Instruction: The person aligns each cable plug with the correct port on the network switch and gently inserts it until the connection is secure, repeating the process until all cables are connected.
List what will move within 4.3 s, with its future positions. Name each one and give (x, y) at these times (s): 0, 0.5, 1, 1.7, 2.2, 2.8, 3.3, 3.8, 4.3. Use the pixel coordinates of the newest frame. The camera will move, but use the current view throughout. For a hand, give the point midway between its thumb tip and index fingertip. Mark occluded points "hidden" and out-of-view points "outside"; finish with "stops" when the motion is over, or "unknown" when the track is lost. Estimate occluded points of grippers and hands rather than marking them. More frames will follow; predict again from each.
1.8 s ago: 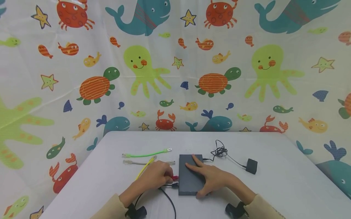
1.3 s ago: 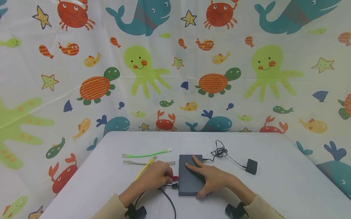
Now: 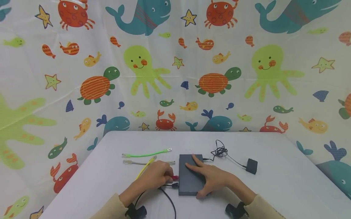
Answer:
left hand: (170, 179) (170, 179) (170, 179) (170, 179) (171, 179) (171, 179) (171, 179) (168, 174) (166, 164)

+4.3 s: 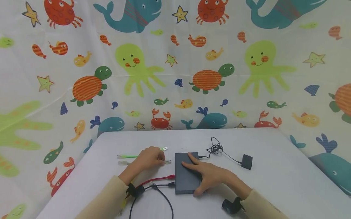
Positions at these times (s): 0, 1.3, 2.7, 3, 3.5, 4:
left hand: (162, 164) (164, 168) (165, 171) stops

